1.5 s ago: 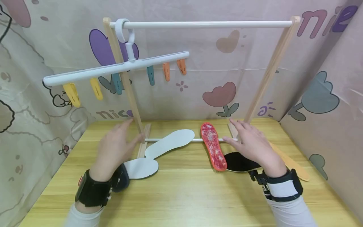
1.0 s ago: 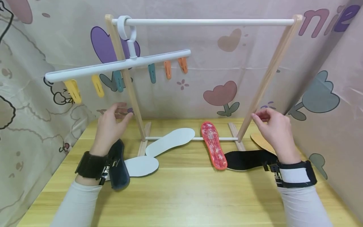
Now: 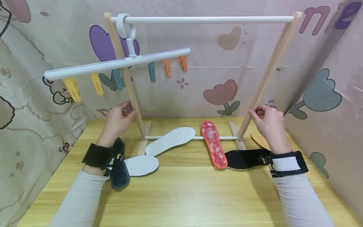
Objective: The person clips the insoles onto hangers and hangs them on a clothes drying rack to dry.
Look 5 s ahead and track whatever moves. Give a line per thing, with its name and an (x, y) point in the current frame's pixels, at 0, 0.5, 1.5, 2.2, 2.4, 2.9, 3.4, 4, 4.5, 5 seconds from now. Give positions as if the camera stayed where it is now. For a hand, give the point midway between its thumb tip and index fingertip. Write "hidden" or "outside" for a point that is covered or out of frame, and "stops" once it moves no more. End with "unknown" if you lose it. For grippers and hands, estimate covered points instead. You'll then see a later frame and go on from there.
left hand: (136, 109) (136, 108) (134, 113) (152, 122) (163, 123) (183, 130) (195, 136) (202, 139) (203, 141) (204, 143)
right hand: (257, 111) (256, 111) (256, 119) (244, 128) (239, 129) (230, 130) (224, 132) (221, 134) (220, 136) (219, 137)

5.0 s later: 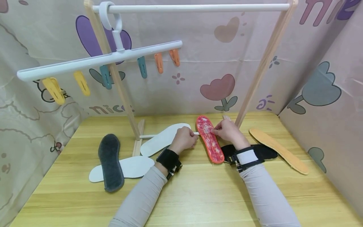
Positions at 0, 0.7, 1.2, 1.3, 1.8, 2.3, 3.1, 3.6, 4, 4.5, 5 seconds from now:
red patterned insole: (210, 139) (208, 140) (207, 140) (208, 140) (205, 138) (204, 136) (202, 132) (200, 131) (196, 129) (188, 132) (179, 132)
left hand: (200, 140) (202, 142) (203, 142) (203, 142) (202, 139) (201, 138) (199, 136) (195, 133) (189, 127) (179, 121) (171, 119)
right hand: (216, 132) (214, 133) (213, 133) (213, 133) (212, 131) (211, 130) (210, 125) (208, 123) (205, 122) (196, 125) (188, 127)

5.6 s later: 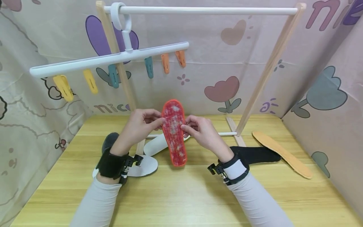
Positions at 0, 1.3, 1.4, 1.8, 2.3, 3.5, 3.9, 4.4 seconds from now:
red patterned insole: (175, 132) (145, 139) (142, 139) (129, 137) (112, 138) (90, 136) stops
left hand: (167, 120) (136, 125) (133, 124) (116, 123) (96, 124) (70, 124) stops
right hand: (184, 129) (154, 137) (151, 137) (141, 129) (116, 120) (73, 98) (66, 87) (61, 79)

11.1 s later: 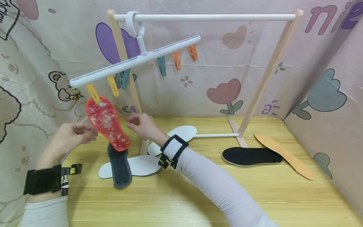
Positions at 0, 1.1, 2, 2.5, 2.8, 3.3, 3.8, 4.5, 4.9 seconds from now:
left hand: (95, 132) (101, 142) (105, 148) (107, 150) (107, 152) (106, 153) (108, 153) (108, 149) (110, 147)
right hand: (127, 124) (130, 139) (129, 146) (132, 149) (132, 150) (130, 151) (128, 152) (126, 152) (127, 148)

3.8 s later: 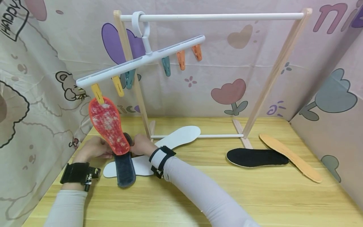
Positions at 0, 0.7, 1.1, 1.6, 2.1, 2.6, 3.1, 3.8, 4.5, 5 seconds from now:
dark gray fuzzy insole: (124, 162) (126, 161) (128, 159) (130, 159) (133, 160) (139, 159) (145, 157) (149, 158) (150, 161) (151, 163)
left hand: (112, 152) (113, 148) (115, 146) (118, 146) (122, 145) (127, 146) (130, 145) (134, 150) (131, 162) (139, 163)
right hand: (132, 152) (131, 151) (132, 148) (134, 148) (136, 148) (141, 149) (146, 148) (150, 148) (153, 153) (153, 154)

